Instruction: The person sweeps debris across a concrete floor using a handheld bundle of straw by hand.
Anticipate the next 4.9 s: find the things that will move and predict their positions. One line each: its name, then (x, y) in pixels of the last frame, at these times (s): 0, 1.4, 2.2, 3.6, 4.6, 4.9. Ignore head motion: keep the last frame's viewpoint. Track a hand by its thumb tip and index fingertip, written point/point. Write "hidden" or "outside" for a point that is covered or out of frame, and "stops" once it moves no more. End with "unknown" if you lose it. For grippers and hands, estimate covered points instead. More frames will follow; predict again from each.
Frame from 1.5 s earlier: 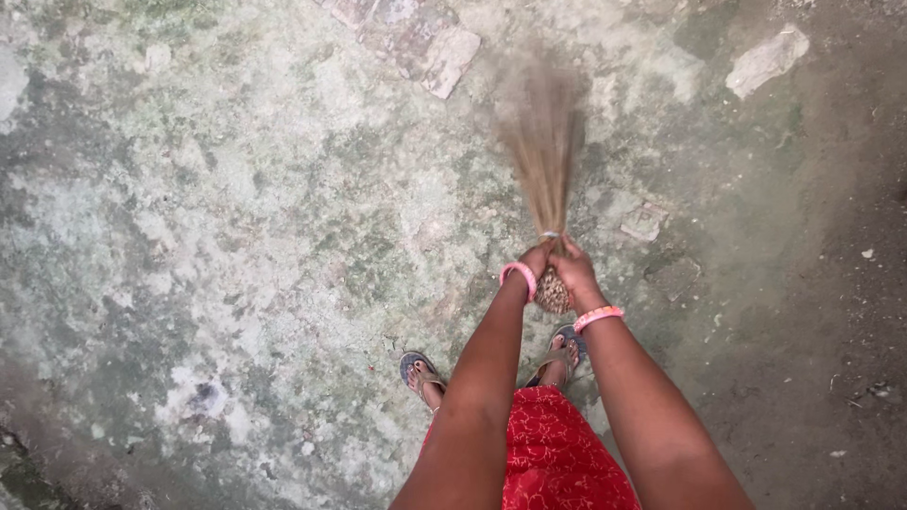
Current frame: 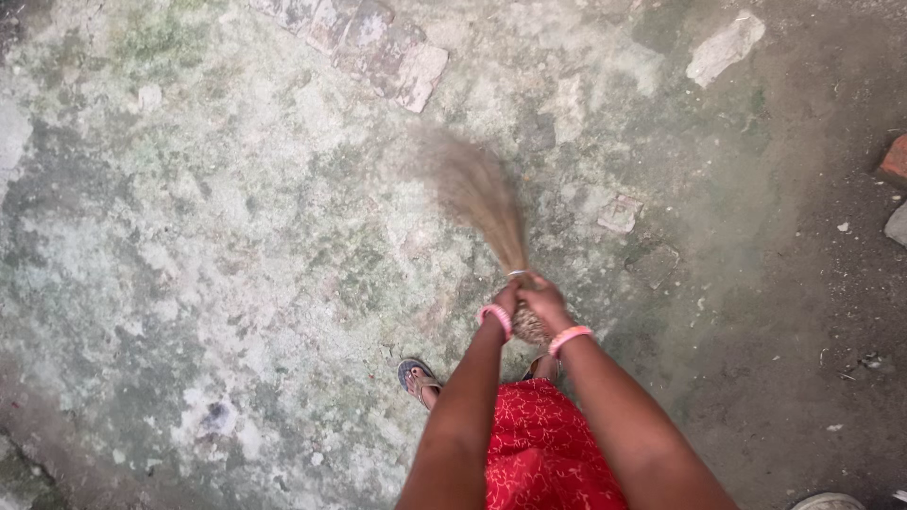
straw hand broom: (489, 227) (425, 285) (386, 257) (662, 221) (609, 224) (630, 175)
left hand: (515, 280)/(532, 286) (474, 321)/(463, 313) (446, 326)/(439, 308) (667, 279)/(658, 268) (659, 256)/(647, 243) (634, 247)/(621, 238)
right hand: (518, 293)/(525, 272) (489, 335)/(477, 300) (448, 346)/(449, 324) (667, 299)/(674, 273) (674, 278)/(667, 244) (640, 266)/(646, 239)

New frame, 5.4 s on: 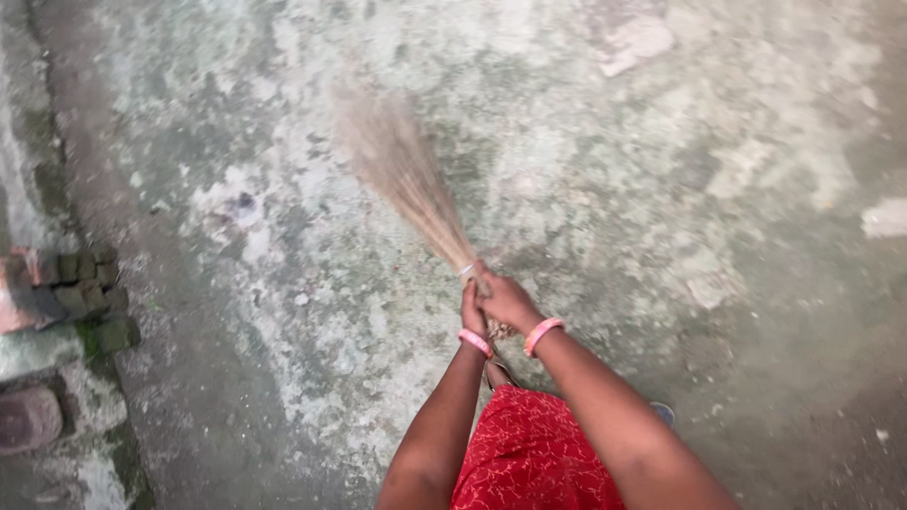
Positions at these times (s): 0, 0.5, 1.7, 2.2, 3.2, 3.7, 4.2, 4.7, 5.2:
straw hand broom: (425, 210) (492, 197) (353, 70) (131, 137) (246, 77) (343, 71) (297, 70) (363, 84) (315, 77)
left hand: (471, 282)/(482, 273) (473, 247)/(479, 256) (331, 191)/(344, 178) (214, 171)/(211, 168) (297, 123)/(291, 115) (346, 130)/(337, 101) (320, 116)/(313, 96) (371, 130)/(365, 106) (348, 117)/(337, 99)
right hand: (478, 300)/(479, 260) (463, 261)/(479, 244) (312, 191)/(340, 170) (205, 177)/(197, 151) (290, 131)/(289, 112) (333, 133)/(347, 119) (303, 121)/(312, 97) (355, 132)/(370, 116) (336, 127)/(342, 106)

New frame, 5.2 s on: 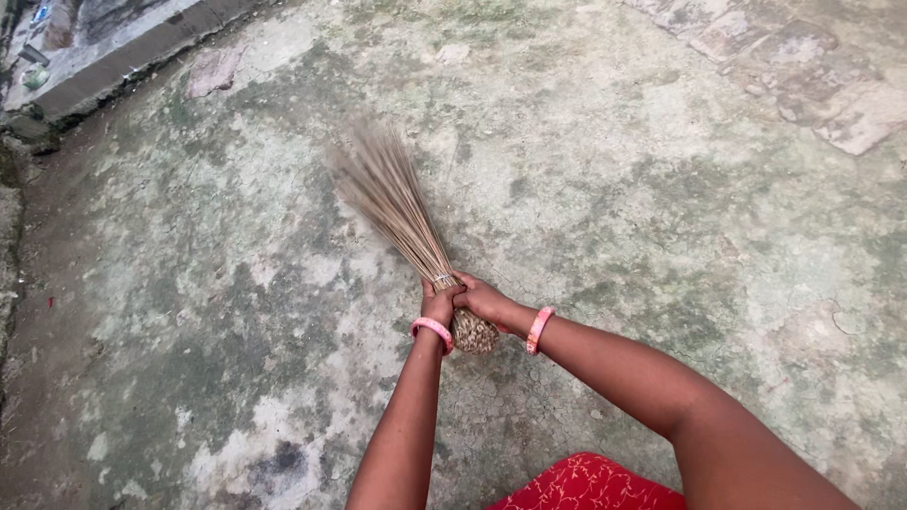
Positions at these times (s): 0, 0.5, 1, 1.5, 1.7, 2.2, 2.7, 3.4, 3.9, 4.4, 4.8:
straw hand broom: (411, 237) (491, 169) (455, 203) (575, 162) (493, 189) (568, 175) (343, 337) (192, 324) (270, 321) (329, 271) (266, 338)
left hand: (463, 286)/(435, 266) (496, 280)/(468, 240) (493, 267)/(481, 256) (518, 271)/(517, 259) (501, 262)/(497, 255) (527, 280)/(520, 272) (424, 349)/(423, 340) (305, 357)/(292, 354) (334, 356)/(340, 356) (368, 351)/(358, 330) (337, 360)/(332, 353)
right hand: (455, 305)/(454, 271) (485, 290)/(506, 237) (491, 271)/(484, 245) (521, 269)/(563, 227) (502, 262)/(515, 218) (530, 285)/(563, 238) (431, 391)/(397, 351) (294, 394)/(275, 350) (320, 382)/(321, 351) (357, 372)/(357, 350) (344, 383)/(332, 357)

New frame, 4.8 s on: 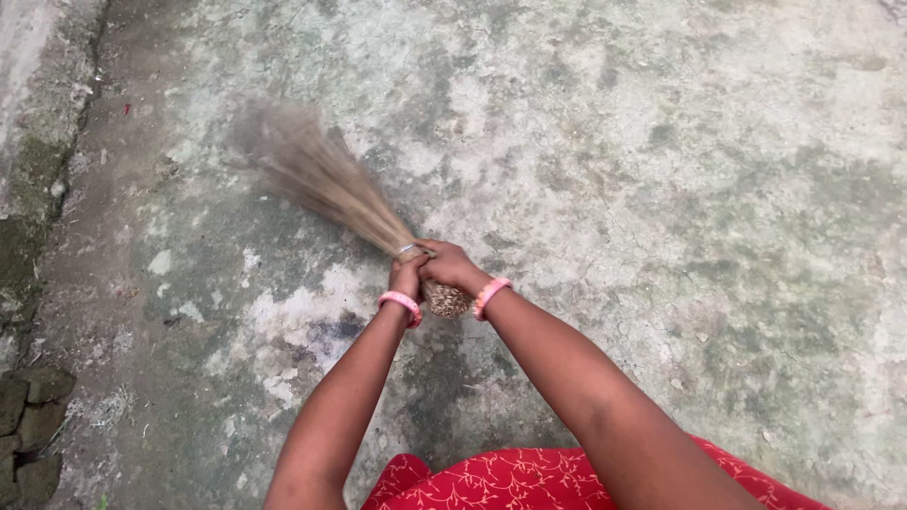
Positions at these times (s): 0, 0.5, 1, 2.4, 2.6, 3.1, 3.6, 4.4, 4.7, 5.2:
straw hand broom: (357, 210) (557, 137) (458, 189) (695, 130) (427, 139) (399, 196) (304, 209) (599, 162) (480, 143) (502, 172)
left hand: (420, 255)/(412, 247) (518, 265)/(506, 225) (523, 232)/(520, 228) (664, 266)/(644, 220) (519, 242)/(477, 229) (462, 253)/(450, 244) (409, 265)/(371, 255) (556, 264)/(546, 220) (502, 237)/(468, 207) (521, 238)/(508, 227)
right hand: (425, 279)/(414, 251) (503, 270)/(540, 234) (520, 251)/(510, 220) (650, 276)/(693, 215) (527, 274)/(504, 224) (461, 265)/(448, 240) (405, 281)/(390, 253) (543, 265)/(570, 246) (491, 256)/(496, 221) (516, 256)/(521, 230)

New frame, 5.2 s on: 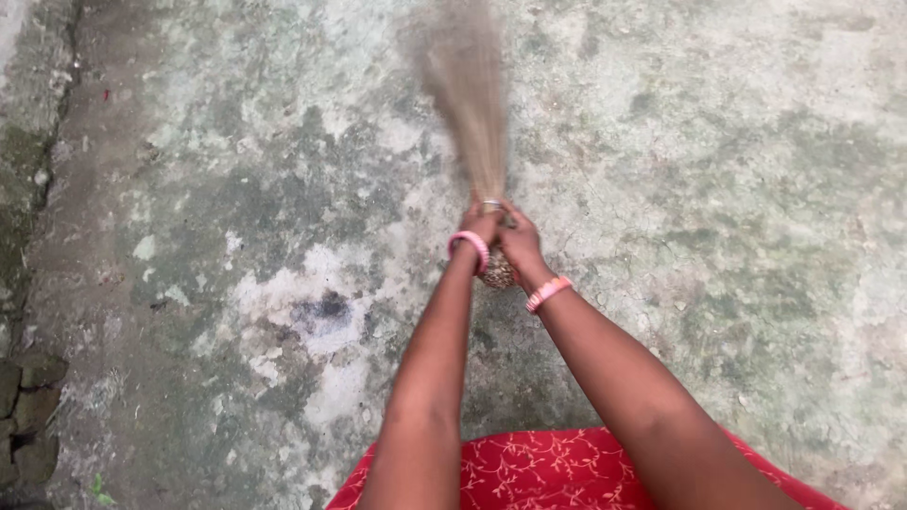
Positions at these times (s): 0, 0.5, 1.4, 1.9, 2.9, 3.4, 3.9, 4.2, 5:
straw hand broom: (479, 142) (580, 109) (563, 144) (328, 183) (304, 160) (495, 131) (560, 123) (498, 126) (615, 142)
left hand: (502, 210)/(489, 199) (556, 217)/(538, 177) (543, 226)/(527, 204) (407, 225)/(403, 212) (409, 236)/(381, 234) (508, 206)/(494, 191) (536, 211)/(524, 179) (517, 204)/(494, 186) (622, 231)/(600, 203)
right hand: (494, 226)/(500, 201) (540, 228)/(573, 196) (533, 239)/(557, 213) (422, 244)/(403, 211) (421, 251)/(407, 220) (498, 223)/(512, 196) (522, 231)/(554, 196) (517, 221)/(522, 186) (618, 250)/(637, 214)

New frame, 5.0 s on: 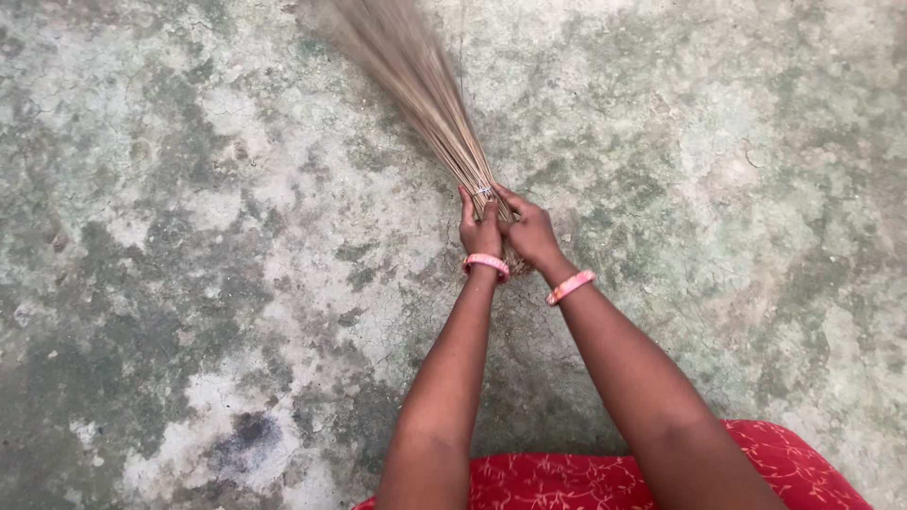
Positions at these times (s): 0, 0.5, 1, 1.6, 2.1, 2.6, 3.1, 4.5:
straw hand broom: (442, 125) (638, 108) (619, 169) (619, 189) (869, 198) (697, 206) (823, 166) outside
left hand: (492, 203)/(460, 185) (592, 227)/(573, 172) (670, 259)/(642, 240) (664, 245)/(623, 232) (824, 272)/(791, 226) (755, 315)/(736, 284) (781, 259)/(785, 251) (881, 298)/(863, 264)
right hand: (497, 223)/(495, 183) (577, 239)/(603, 209) (672, 283)/(669, 255) (702, 278)/(687, 240) (833, 294)/(885, 245) (823, 349)/(807, 308) (868, 289)/(884, 247) outside

